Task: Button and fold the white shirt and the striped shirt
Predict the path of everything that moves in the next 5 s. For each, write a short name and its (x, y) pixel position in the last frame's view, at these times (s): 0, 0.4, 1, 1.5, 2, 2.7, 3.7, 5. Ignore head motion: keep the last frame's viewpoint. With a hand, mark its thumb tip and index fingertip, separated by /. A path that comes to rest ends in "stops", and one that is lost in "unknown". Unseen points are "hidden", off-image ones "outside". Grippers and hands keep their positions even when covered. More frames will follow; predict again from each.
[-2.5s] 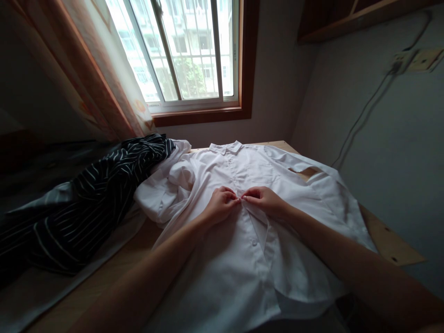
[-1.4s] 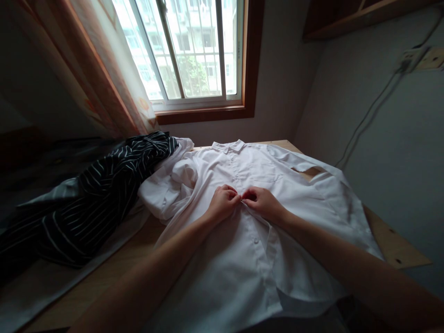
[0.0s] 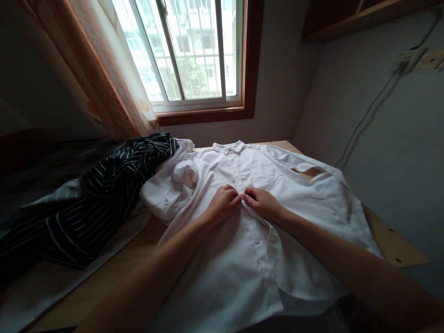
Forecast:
left hand: (241, 196)/(241, 202) (242, 196)/(241, 203) (242, 201)/(239, 203) (240, 203)/(248, 195) (238, 208)/(247, 199) (237, 197)/(245, 189) (237, 209)/(248, 203) (256, 229)/(251, 226)
right hand: (244, 196)/(245, 202) (244, 195)/(248, 204) (243, 197)/(246, 205) (254, 191)/(250, 186) (257, 198)/(257, 185) (255, 189)/(256, 178) (294, 235)/(278, 234) (265, 228)/(265, 224)

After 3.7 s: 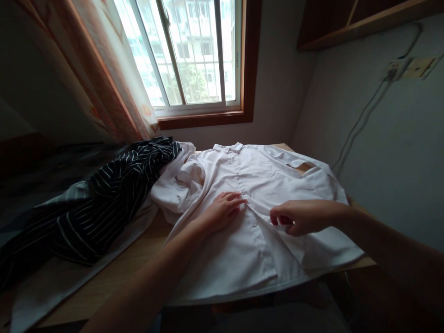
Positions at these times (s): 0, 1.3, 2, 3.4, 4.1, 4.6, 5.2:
left hand: (238, 209)/(248, 203) (256, 228)/(252, 225) (253, 226)/(252, 227) (254, 224)/(250, 227) (255, 223)/(250, 229) (253, 224)/(250, 229) (253, 215)/(247, 231)
right hand: (292, 232)/(277, 231) (265, 226)/(264, 223) (262, 225)/(263, 223) (260, 223)/(257, 224) (258, 224)/(258, 229) (257, 225)/(256, 227) (254, 226)/(258, 228)

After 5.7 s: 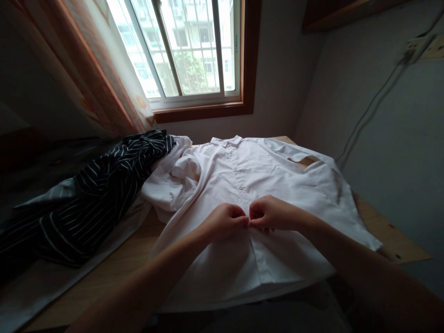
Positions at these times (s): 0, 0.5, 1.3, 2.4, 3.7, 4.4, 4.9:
white button-up shirt: (245, 189) (244, 189) (243, 190) (244, 191) (246, 194) (248, 204) (252, 213)
left hand: (248, 221)/(244, 229) (250, 222)/(246, 227) (246, 221)/(242, 229) (241, 289)/(261, 245) (268, 288)/(296, 281) (247, 197)/(246, 184) (251, 207)/(240, 189)
right hand: (250, 227)/(255, 228) (246, 220)/(260, 228) (245, 219)/(256, 225) (259, 195)/(259, 183) (254, 189)/(256, 177) (260, 202)/(260, 188) (249, 187)/(245, 178)

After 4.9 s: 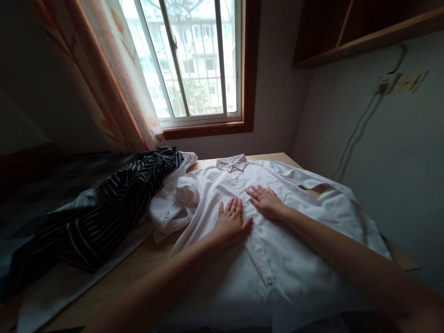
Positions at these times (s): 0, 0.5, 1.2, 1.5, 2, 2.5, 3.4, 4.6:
white button-up shirt: (253, 224) (258, 232) (257, 238) (259, 240) (258, 238) (257, 238) (255, 236) (254, 234)
left hand: (252, 217)/(242, 201) (247, 241)/(242, 221) (248, 236)/(245, 217) (246, 221)/(244, 207) (241, 198)/(235, 188) (220, 189)/(215, 183) (226, 182)/(219, 176) (225, 180)/(220, 174)
right hand: (250, 199)/(246, 191) (255, 216)/(253, 203) (266, 237)/(254, 232) (254, 212)/(247, 204) (247, 191)/(245, 188) unknown

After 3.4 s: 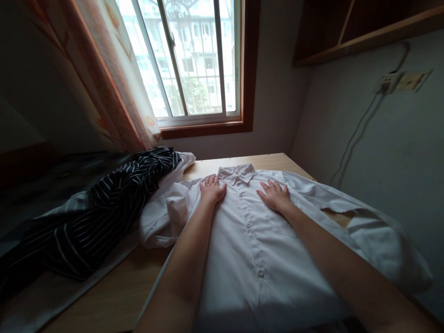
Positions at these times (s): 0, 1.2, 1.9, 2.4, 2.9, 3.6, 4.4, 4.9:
right hand: (258, 191)/(261, 183) (257, 189)/(261, 182) (252, 181)/(255, 175) (254, 175)/(256, 172) stops

